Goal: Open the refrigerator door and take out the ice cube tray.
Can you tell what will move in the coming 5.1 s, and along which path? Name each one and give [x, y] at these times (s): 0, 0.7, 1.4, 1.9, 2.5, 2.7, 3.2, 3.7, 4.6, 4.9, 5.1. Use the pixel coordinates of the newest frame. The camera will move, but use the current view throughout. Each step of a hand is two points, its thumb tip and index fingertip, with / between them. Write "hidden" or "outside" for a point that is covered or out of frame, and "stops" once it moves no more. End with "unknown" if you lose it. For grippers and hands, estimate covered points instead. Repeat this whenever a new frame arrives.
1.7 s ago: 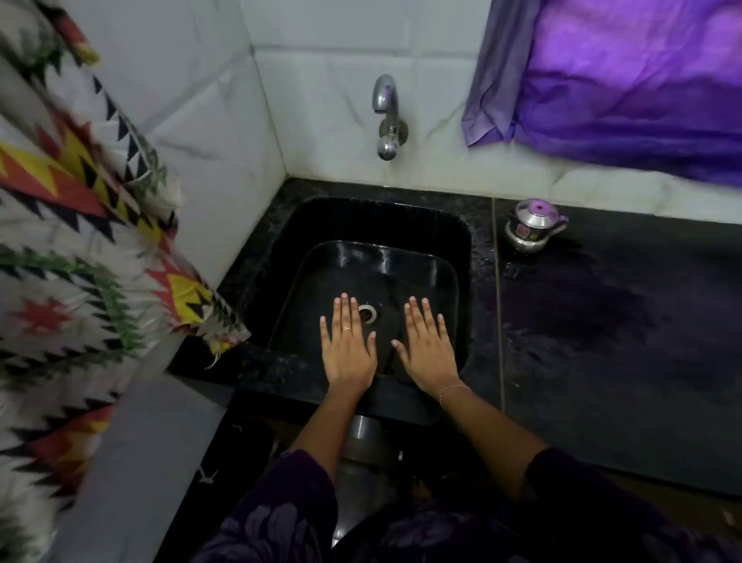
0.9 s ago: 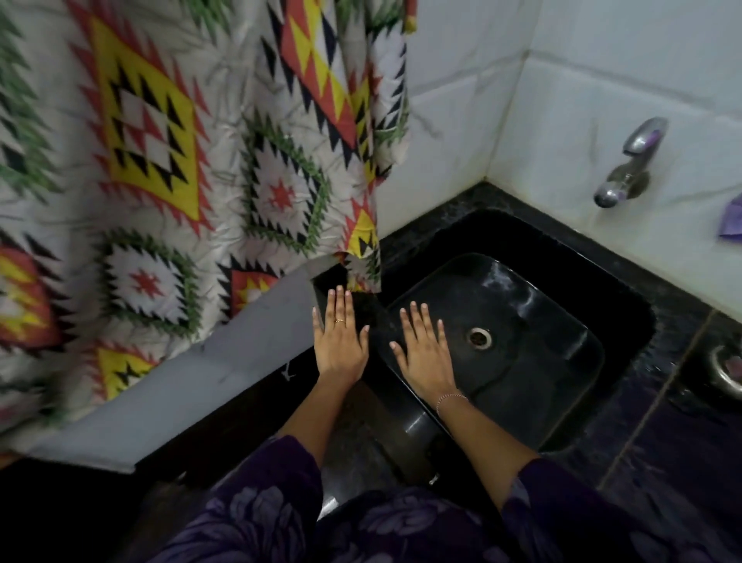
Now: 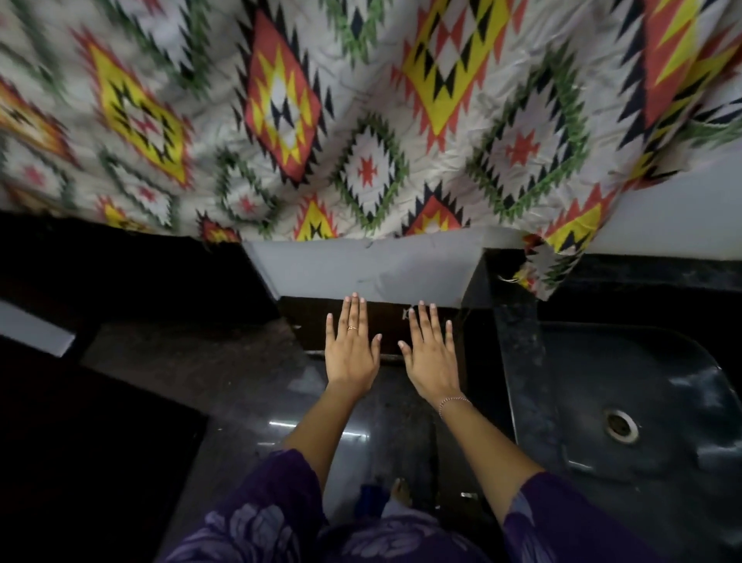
maroon refrigerator door: [70, 447] [70, 447] [70, 447] [70, 447] [70, 447] [70, 447] outside outside outside outside outside
left hand: [377, 331]/[356, 298] [206, 398]/[169, 374] [36, 495]/outside outside outside outside outside outside outside outside outside
right hand: [404, 339]/[416, 311] [241, 383]/[245, 342] [71, 467]/[71, 416] outside outside outside outside outside outside outside outside

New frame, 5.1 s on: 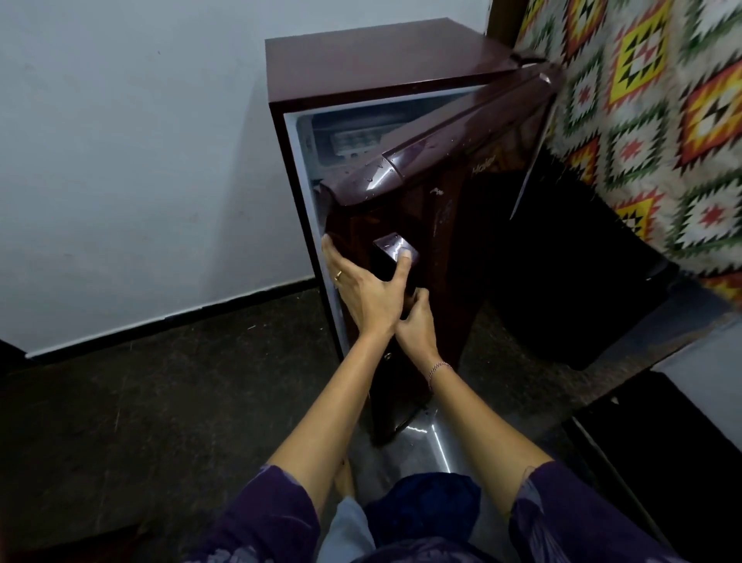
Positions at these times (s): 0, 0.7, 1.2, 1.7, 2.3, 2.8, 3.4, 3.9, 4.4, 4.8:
maroon refrigerator door: [435, 238] [479, 263] [525, 281] [540, 289] [545, 280] [558, 278] [546, 260] stops
left hand: [412, 250]/[330, 235] [490, 296]/[457, 283] [610, 289]/[591, 292] outside outside outside outside [552, 194]/[551, 154] [457, 175]/[449, 150] [423, 164]/[412, 143]
right hand: [379, 310]/[403, 296] [509, 319]/[551, 269] [650, 306]/[720, 262] outside outside outside outside [583, 192]/[606, 168] [473, 166]/[484, 145] [431, 156]/[432, 152]

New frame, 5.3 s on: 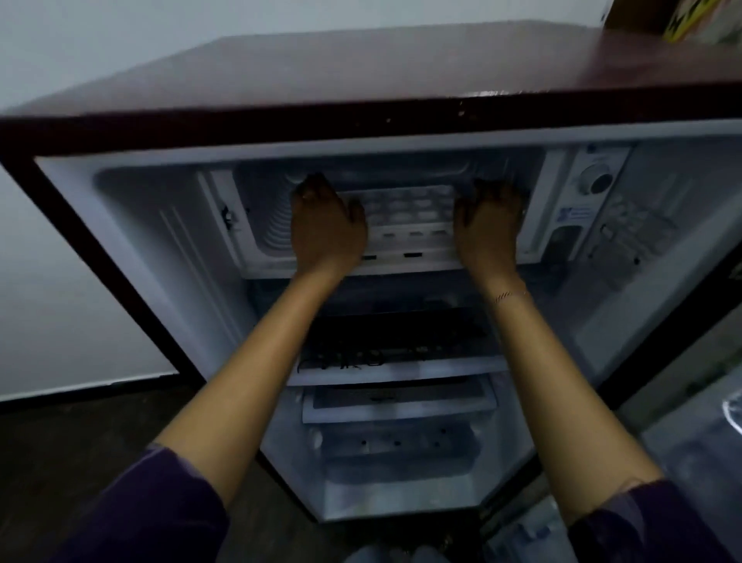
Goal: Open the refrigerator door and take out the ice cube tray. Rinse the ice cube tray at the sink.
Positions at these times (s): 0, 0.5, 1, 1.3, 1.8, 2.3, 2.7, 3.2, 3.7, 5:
white ice cube tray: [400, 210] [386, 215] [393, 256] [397, 279] [369, 374] [352, 533] outside hidden hidden hidden
left hand: [351, 195]/[312, 170] [303, 205]/[310, 211] [279, 248]/[291, 256] [271, 272]/[291, 275] [220, 331]/[250, 338] [194, 444]/[216, 472] outside outside unknown
right hand: [462, 196]/[477, 179] [466, 197]/[460, 212] [495, 229]/[482, 257] [507, 241]/[484, 253] [522, 336]/[489, 340] [576, 554]/[524, 524] outside unknown

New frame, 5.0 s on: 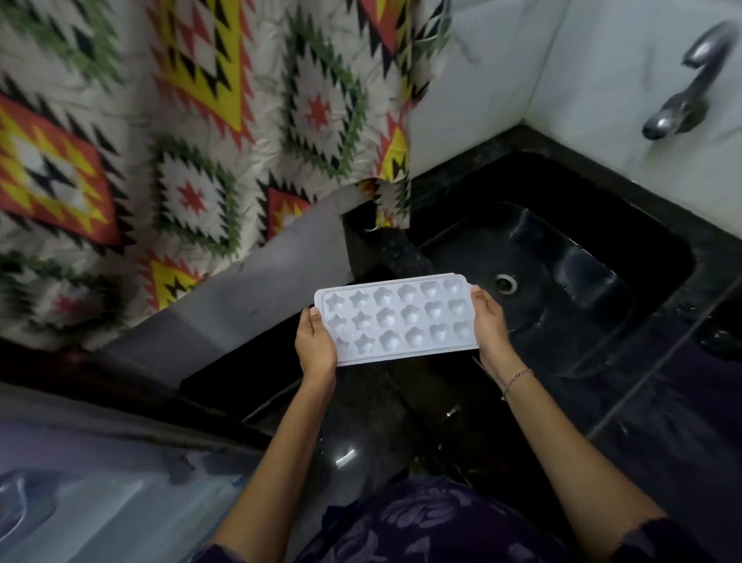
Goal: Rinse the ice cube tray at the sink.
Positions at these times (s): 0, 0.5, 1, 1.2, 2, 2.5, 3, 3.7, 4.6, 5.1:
white ice cube tray: [397, 318] [476, 261] [532, 205] [539, 193] [551, 164] [559, 157] [548, 164] [538, 171] [545, 166] [539, 169]
left hand: [312, 308]/[323, 311] [401, 232]/[394, 234] [474, 167]/[480, 179] [489, 155]/[494, 169] [567, 167]/[559, 174] [576, 154]/[564, 163] [566, 166]/[551, 166] [554, 172]/[539, 173] [558, 164]/[547, 168] [560, 174]/[547, 180]
right hand: [474, 289]/[455, 292] [557, 243]/[536, 250] [602, 206]/[594, 210] [609, 195]/[602, 201] [604, 190]/[597, 203] [642, 120]/[660, 128] [640, 138]/[658, 116] [601, 180]/[598, 190] [598, 202]/[602, 193] [587, 196]/[595, 193]

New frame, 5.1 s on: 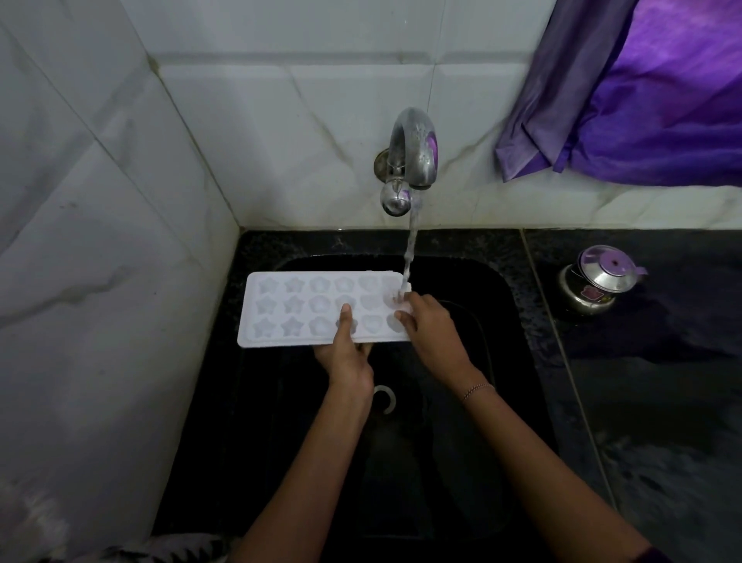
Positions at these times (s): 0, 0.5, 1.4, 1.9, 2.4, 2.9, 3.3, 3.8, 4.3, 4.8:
white ice cube tray: [326, 309] [324, 298] [325, 302] [318, 289] [347, 319] [347, 323] [355, 318] [356, 300] [357, 299] [355, 285]
left hand: [355, 306]/[342, 308] [351, 302]/[337, 303] [352, 303]/[343, 312] [338, 301]/[314, 300] [363, 324]/[340, 322] [361, 322]/[350, 322] [365, 317]/[357, 317] [367, 298]/[360, 299] [369, 297]/[367, 294] [366, 283]/[362, 284]
right hand: [401, 311]/[400, 296] [404, 316]/[393, 296] [392, 342]/[395, 318] [382, 356]/[378, 331] [417, 326]/[412, 312] [395, 312]/[401, 302] [393, 296]/[404, 299] [404, 307]/[413, 302] [391, 296]/[402, 294] [400, 313]/[412, 300]

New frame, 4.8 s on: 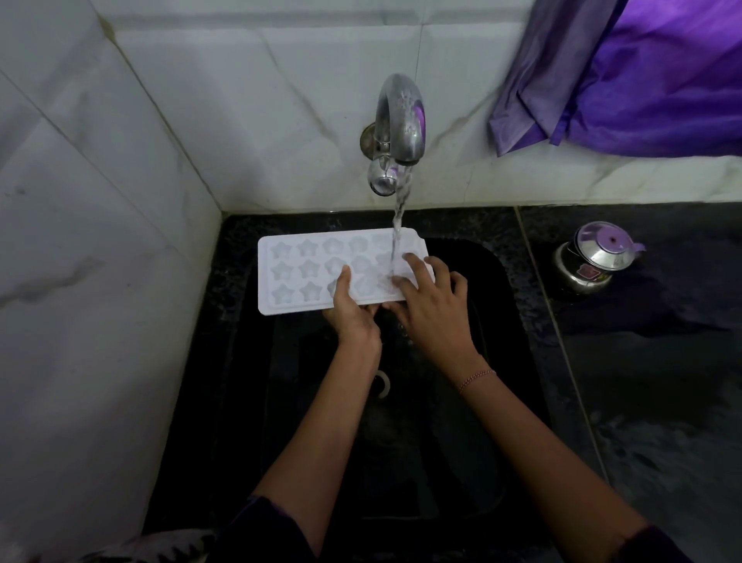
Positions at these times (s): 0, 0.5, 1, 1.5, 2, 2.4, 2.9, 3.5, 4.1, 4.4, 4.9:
white ice cube tray: [343, 270] [346, 255] [350, 255] [355, 300] [364, 304] [374, 311] [374, 303] [370, 290] [369, 286] [372, 269] [361, 275]
left hand: [355, 268]/[351, 268] [358, 258]/[351, 259] [359, 276]/[344, 277] [363, 300]/[350, 301] [352, 302]/[341, 305] [365, 310]/[352, 310] [365, 303]/[352, 299] [362, 289]/[352, 291] [359, 286]/[349, 287] [364, 271]/[354, 271] [351, 275]/[338, 276]
right hand: [391, 298]/[403, 284] [400, 300]/[401, 279] [395, 343]/[387, 313] [429, 298]/[431, 305] [433, 284]/[444, 268] [393, 293]/[405, 292] [382, 295]/[395, 283] [383, 291]/[395, 290] [388, 297]/[396, 283] [393, 295]/[405, 285] [376, 313]/[386, 297]

